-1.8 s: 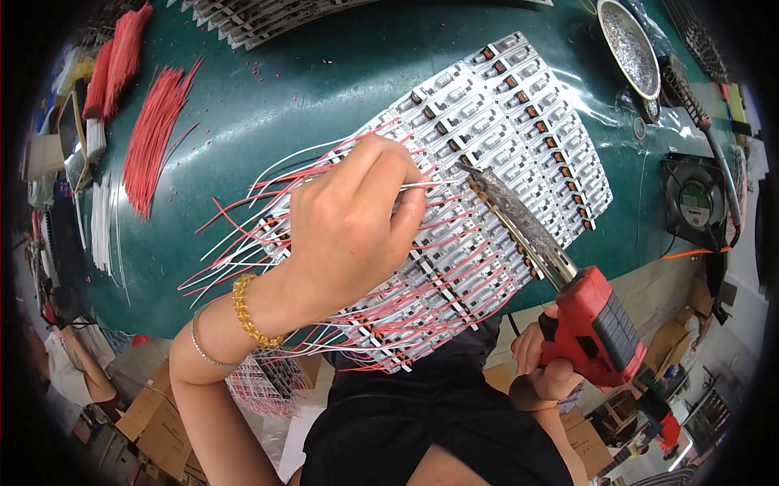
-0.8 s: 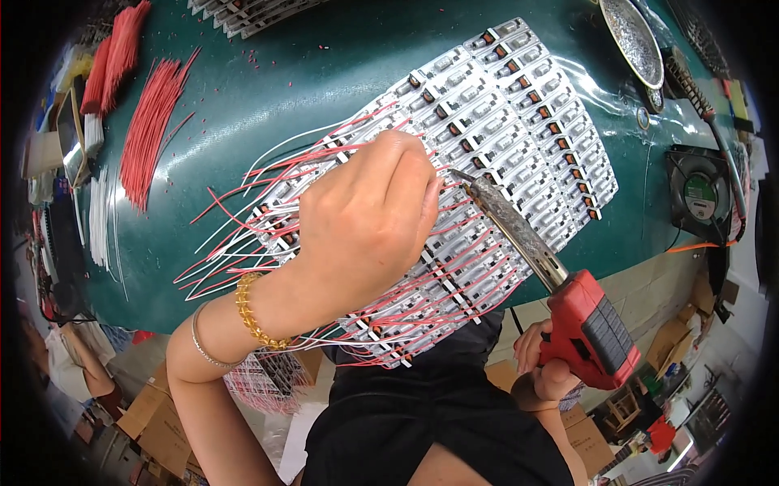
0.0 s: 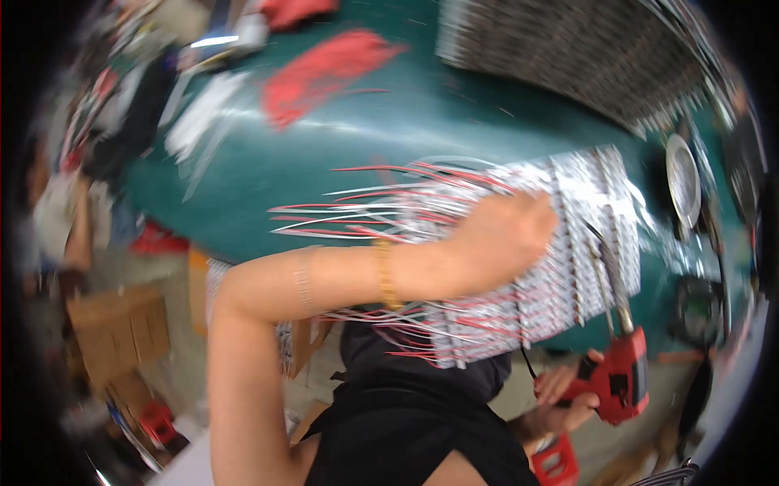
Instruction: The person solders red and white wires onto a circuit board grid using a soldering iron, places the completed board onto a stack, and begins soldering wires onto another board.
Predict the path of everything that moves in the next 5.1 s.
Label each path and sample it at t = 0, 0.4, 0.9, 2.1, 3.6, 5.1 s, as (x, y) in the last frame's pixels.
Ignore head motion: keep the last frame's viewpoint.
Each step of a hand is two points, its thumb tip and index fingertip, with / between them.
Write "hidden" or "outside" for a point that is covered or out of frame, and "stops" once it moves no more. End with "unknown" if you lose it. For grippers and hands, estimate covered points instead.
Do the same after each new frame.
red soldering gun: (623, 358) (630, 347) (623, 352) (624, 377) (601, 379) (604, 392)
small bunch of white wires: hidden (227, 123) (239, 112) (419, 141) (542, 254) (551, 277)
left hand: (526, 241)/(527, 233) (226, 137)/(223, 114) (220, 133)/(225, 113) (401, 153)/(394, 146) (531, 249)/(532, 251) (539, 269)/(537, 275)
right hand: (597, 405)/(594, 345) (611, 378)/(608, 338) (601, 385)/(599, 340) (597, 411)/(597, 365) (577, 419)/(571, 363) (580, 434)/(577, 375)

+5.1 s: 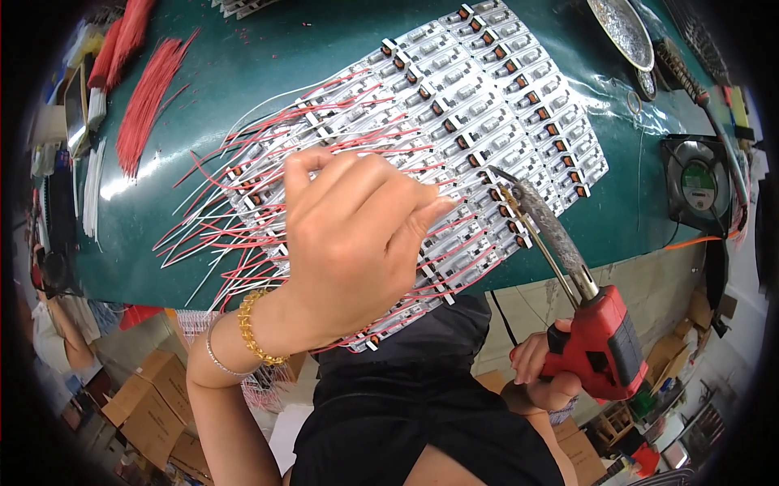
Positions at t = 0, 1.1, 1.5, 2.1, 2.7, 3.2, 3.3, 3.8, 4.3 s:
red soldering gun: (599, 326) (591, 331) (602, 345) (584, 349) (570, 337) (571, 341) (571, 341) (578, 348) (590, 355)
small bunch of white wires: (443, 196) (446, 194) (450, 210) (456, 214) (451, 209) (452, 209) (452, 209) (454, 211) (468, 236)
left hand: (420, 192)/(415, 201) (426, 200)/(418, 207) (434, 216)/(426, 218) (434, 219)/(426, 224) (435, 211)/(428, 217) (432, 216)/(429, 219) (433, 216)/(430, 218) (434, 218)/(431, 221) (443, 237)/(436, 243)
right hand: (574, 395)/(556, 306) (557, 394)/(551, 312) (574, 406)/(559, 322) (553, 409)/(542, 334) (534, 394)/(533, 335) (542, 401)/(538, 327) (546, 402)/(539, 325) (540, 405)/(543, 333) (561, 413)/(550, 336)

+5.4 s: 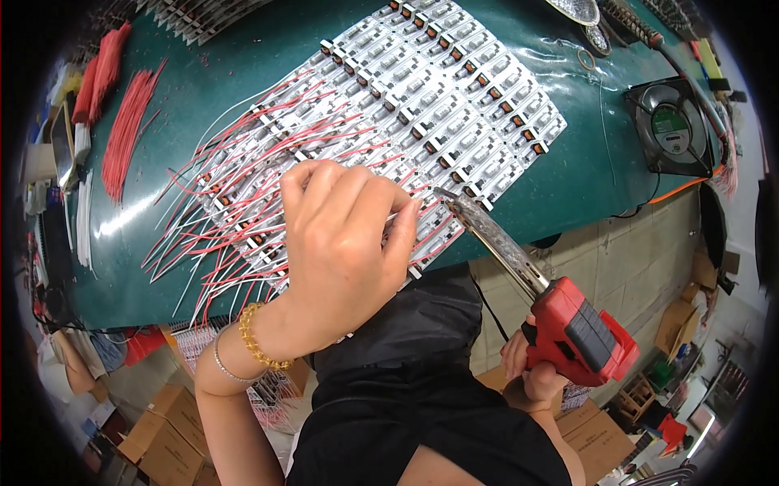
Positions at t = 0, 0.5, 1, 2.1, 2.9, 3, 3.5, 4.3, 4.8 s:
red soldering gun: (562, 316) (581, 318) (567, 329) (586, 329) (680, 109) (675, 111) (630, 127) (627, 130) (636, 132)
white circuit board grid: (377, 158) (377, 158) (377, 158) (377, 158) (372, 139) (364, 144) (326, 149) (326, 164) (326, 164)
small bunch of white wires: (419, 197) (417, 197) (429, 212) (417, 207) hidden hidden hidden hidden hidden
left hand: (404, 201)/(396, 210) (405, 211)/(398, 209) (410, 218)/(408, 221) (398, 218)/(394, 220) (423, 277)/(419, 224) (422, 277)/(419, 224) (343, 274)/(325, 233) (208, 136)/(208, 123) (210, 133)/(218, 118)
right hand: (538, 380)/(527, 306) (560, 383)/(539, 304) (551, 391)/(525, 342) (555, 388)/(548, 303) (663, 138)/(649, 110) (661, 144)/(645, 115) (643, 174)/(592, 133) (632, 178)/(588, 137) (635, 180)/(593, 134)

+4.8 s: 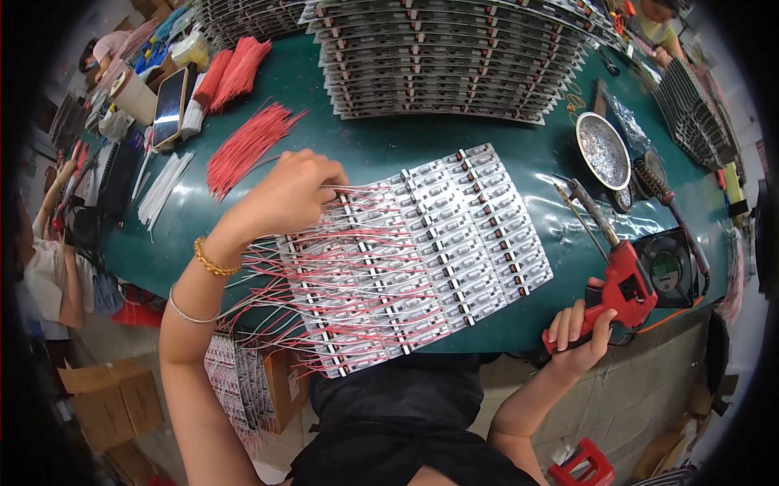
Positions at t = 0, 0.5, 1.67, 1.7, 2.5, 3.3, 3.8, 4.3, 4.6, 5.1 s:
red soldering gun: (626, 275) (630, 282) (627, 274) (627, 275) (615, 348) (536, 439) (532, 444) stops
small bunch of white wires: hidden hidden (166, 171) (169, 169) (411, 318) (432, 325) stops
left hand: (327, 197)/(336, 188) (224, 209)/(222, 205) (163, 174)/(159, 174) (165, 175)/(161, 175) (402, 319)/(399, 318) (425, 331)/(420, 329) stops
right hand: (617, 309)/(594, 275) (623, 309)/(609, 277) (615, 311)/(602, 274) (614, 312)/(601, 274) (597, 394)/(586, 334) outside/(507, 419) (490, 459)/(487, 456) (481, 462)/(483, 458) (482, 460)/(482, 458) (493, 465)/(488, 459)

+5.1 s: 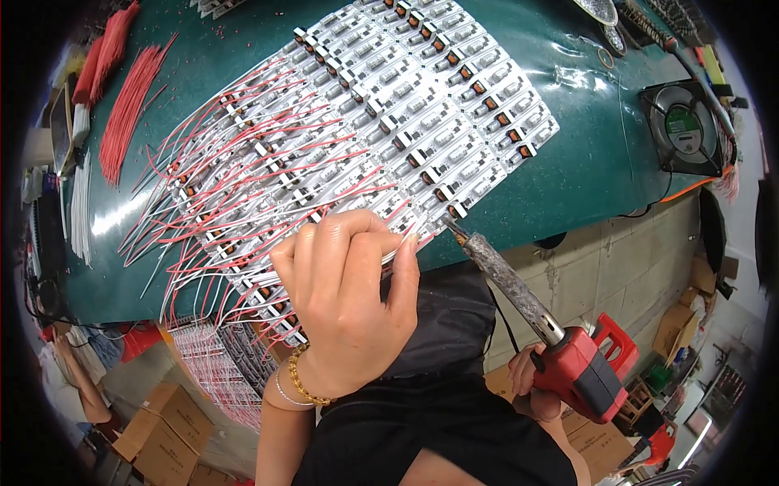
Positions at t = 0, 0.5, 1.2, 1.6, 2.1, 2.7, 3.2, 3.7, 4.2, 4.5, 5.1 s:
red soldering gun: (572, 363) (670, 284) (555, 81) (562, 128) (571, 106) (572, 130) (580, 135) (597, 129) (566, 137) (580, 143) (610, 157)
small bunch of white wires: (410, 233) (212, 117) (325, 31) (324, 30) (316, 23) (331, 40) (332, 41) (350, 37) (347, 39) (345, 37) (339, 44)
left hand: (402, 245)/(393, 246) (192, 142)/(182, 143) (330, 26)/(316, 40) (332, 26)/(315, 36) (329, 20)/(313, 31) (346, 37)/(328, 43) (347, 37)/(328, 44) (357, 40)/(343, 37) (359, 38)/(345, 43) (358, 36)/(344, 41) (357, 42)/(345, 42)
right hand: (537, 400)/(527, 386) (644, 357)/(622, 239) (590, 113)/(520, 123) (549, 191)/(529, 170) (572, 153)/(529, 141) (566, 194)/(530, 170) (567, 199)/(540, 162) (607, 199)/(551, 154) (565, 198)/(528, 176) (576, 209)/(537, 173) (622, 222)/(558, 175)

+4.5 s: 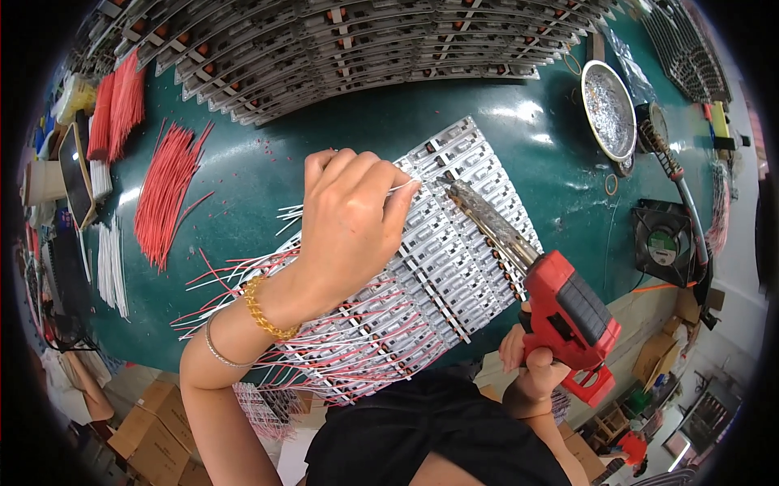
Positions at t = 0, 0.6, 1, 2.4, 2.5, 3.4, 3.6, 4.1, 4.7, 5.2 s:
red soldering gun: (559, 296) (577, 309) (553, 307) (561, 310) (568, 311) (557, 328) (561, 325) (553, 334) (561, 336) (593, 314)
small bunch of white wires: (399, 187) (398, 208) (397, 212) (412, 207) (409, 209) (402, 231) (401, 231) (414, 239) hidden hidden
left hand: (410, 187)/(398, 192) (412, 206)/(404, 209) (412, 205)/(402, 213) (417, 208)/(404, 217) (414, 210)/(403, 217) (415, 224)/(406, 227) (415, 223)/(408, 227) (422, 234)/(417, 237) (428, 231)/(424, 231) (174, 209)/(164, 198)
right hand: (535, 360)/(525, 298) (560, 369)/(540, 302) (522, 366)/(522, 313) (534, 369)/(527, 306) (548, 370)/(529, 304) (513, 356)/(518, 334) (528, 371)/(518, 352) (530, 375)/(509, 357) (536, 389)/(520, 332) (582, 361)/(566, 296)

